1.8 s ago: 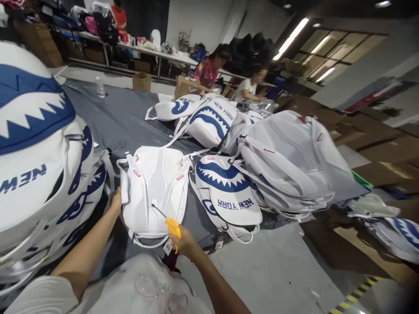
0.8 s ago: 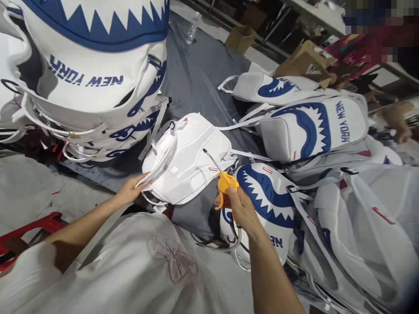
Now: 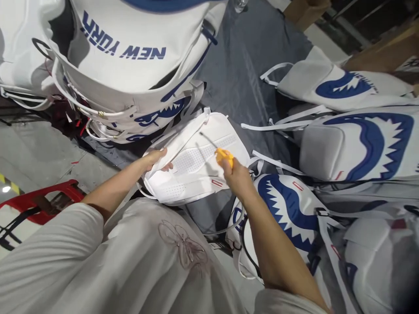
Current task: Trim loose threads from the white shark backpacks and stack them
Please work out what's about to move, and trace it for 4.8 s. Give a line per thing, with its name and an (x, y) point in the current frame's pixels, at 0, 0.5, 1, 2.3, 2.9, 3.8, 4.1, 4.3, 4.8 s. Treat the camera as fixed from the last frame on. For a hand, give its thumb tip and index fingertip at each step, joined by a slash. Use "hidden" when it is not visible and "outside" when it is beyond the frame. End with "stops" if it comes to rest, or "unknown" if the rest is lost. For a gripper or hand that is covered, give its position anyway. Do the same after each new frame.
orange air blow gun: (224, 157) (259, 173) (276, 202) (212, 222) (211, 213) (219, 250) (196, 231) stops
white shark backpack: (196, 159) (203, 155) (208, 155) (221, 165) (222, 163) (223, 166) (223, 166) (222, 166) (220, 162)
left hand: (170, 150)/(174, 161) (193, 161)/(193, 146) (204, 192)/(206, 181) (185, 159)/(190, 167) (180, 154)/(192, 165) (186, 158)/(195, 165) unknown
right hand: (218, 166)/(218, 168) (248, 178)/(252, 183) (271, 209)/(267, 213) (208, 224)/(211, 226) (208, 216)/(211, 220) (215, 256)/(214, 255) (195, 240)/(197, 241) (196, 238)/(197, 239) (197, 237)/(199, 237)

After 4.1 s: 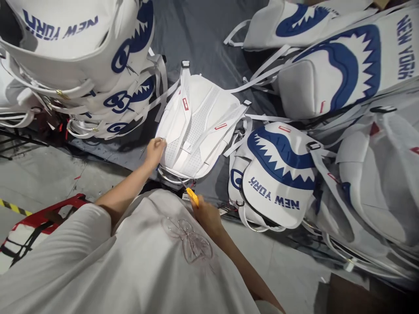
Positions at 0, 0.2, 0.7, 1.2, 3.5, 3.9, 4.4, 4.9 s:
orange air blow gun: (192, 196) (195, 198) (195, 196) (196, 197) hidden (213, 152) (201, 183) (198, 168)
white shark backpack: (199, 127) (198, 126) (198, 127) (197, 127) (213, 123) (209, 115) (203, 113) (210, 115)

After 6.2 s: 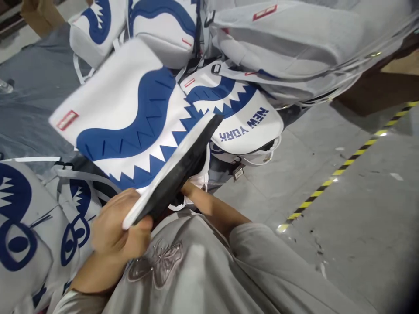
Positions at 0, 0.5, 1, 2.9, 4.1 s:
orange air blow gun: hidden hidden hidden (188, 141) (181, 179)
white shark backpack: hidden hidden (167, 164) (145, 159) (151, 163)

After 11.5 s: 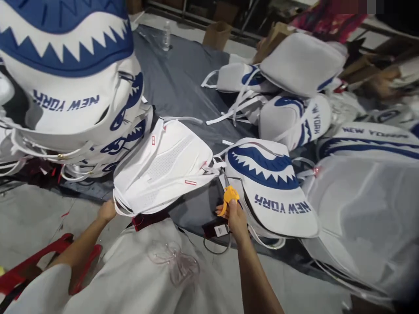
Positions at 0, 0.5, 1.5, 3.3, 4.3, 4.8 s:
orange air blow gun: (230, 197) (199, 159) (193, 159) (205, 234) (189, 213) (193, 214)
white shark backpack: (184, 163) (163, 167) (168, 172) (176, 168) (178, 168) (181, 166)
right hand: (232, 198)/(223, 202) (197, 158)/(197, 164) (187, 163)/(195, 168) (205, 241)/(205, 246) (185, 214)/(192, 214) (188, 218)/(195, 216)

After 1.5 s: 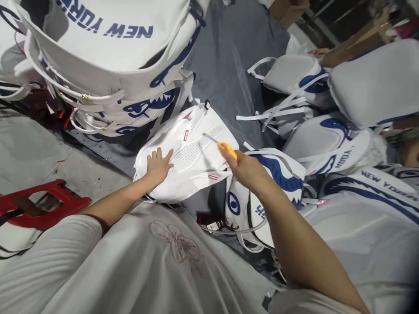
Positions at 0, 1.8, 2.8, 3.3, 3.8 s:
orange air blow gun: (227, 152) (205, 225) (191, 199) (195, 202) (192, 216)
white shark backpack: (187, 155) (197, 154) (200, 155) (204, 154) (204, 152)
left hand: (173, 163)/(172, 149) (153, 153)/(156, 156) (166, 151)/(173, 162) (162, 145)/(177, 155) (159, 143)/(177, 156)
right hand: (220, 154)/(223, 161) (205, 231)/(201, 234) (187, 200)/(193, 201) (190, 204)/(195, 204) (188, 222)/(189, 220)

